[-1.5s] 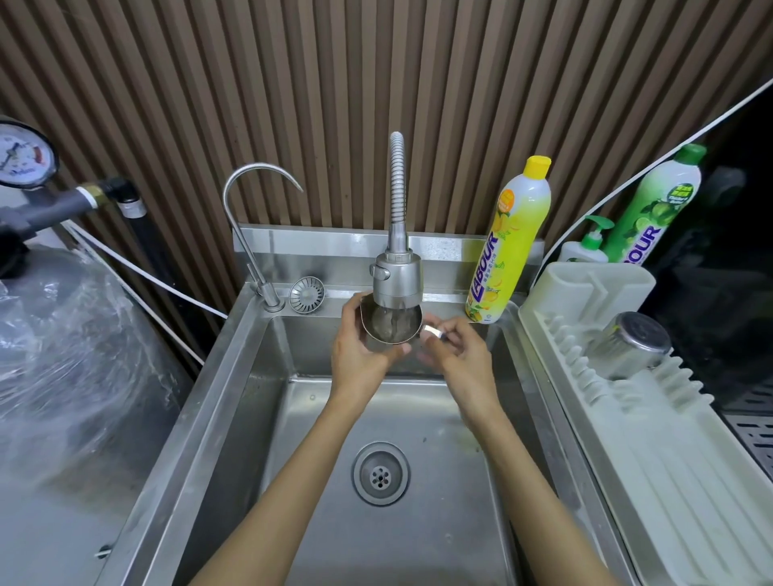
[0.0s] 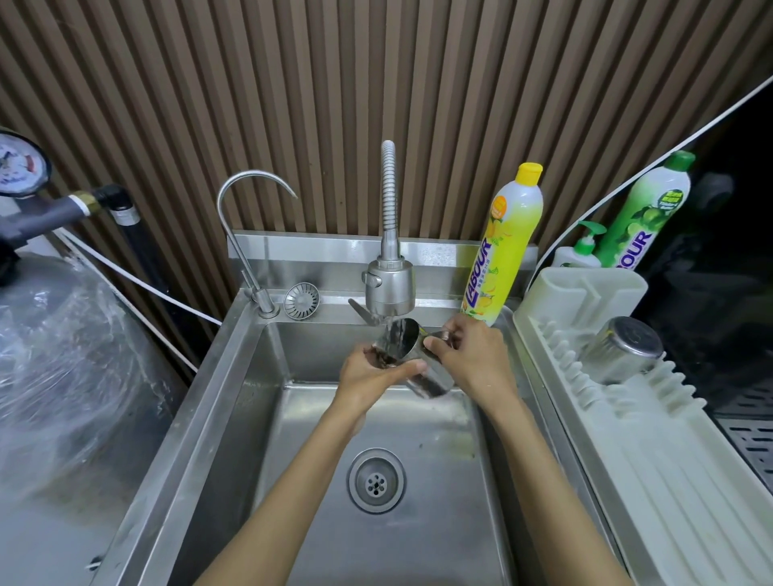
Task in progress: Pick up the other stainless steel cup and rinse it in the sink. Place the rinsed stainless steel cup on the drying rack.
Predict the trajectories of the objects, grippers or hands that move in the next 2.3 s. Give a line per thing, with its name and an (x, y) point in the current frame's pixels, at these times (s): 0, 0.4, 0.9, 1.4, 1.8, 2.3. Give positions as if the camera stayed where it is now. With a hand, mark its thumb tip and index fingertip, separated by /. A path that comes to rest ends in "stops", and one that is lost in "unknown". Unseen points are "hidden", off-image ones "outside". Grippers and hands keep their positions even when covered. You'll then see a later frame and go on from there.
stainless steel cup with handle: (414, 359) (379, 344) (377, 388) (388, 387) (452, 354) (679, 400)
left hand: (424, 369)/(399, 356) (400, 359)/(363, 305) (375, 349)/(394, 377) (405, 418)/(394, 362) (414, 386)/(421, 367) (659, 393)/(662, 356)
right hand: (426, 335)/(443, 345) (397, 360)/(404, 369) (392, 376)/(371, 362) (370, 375)/(397, 337) (433, 368)/(456, 313) (658, 402)/(693, 373)

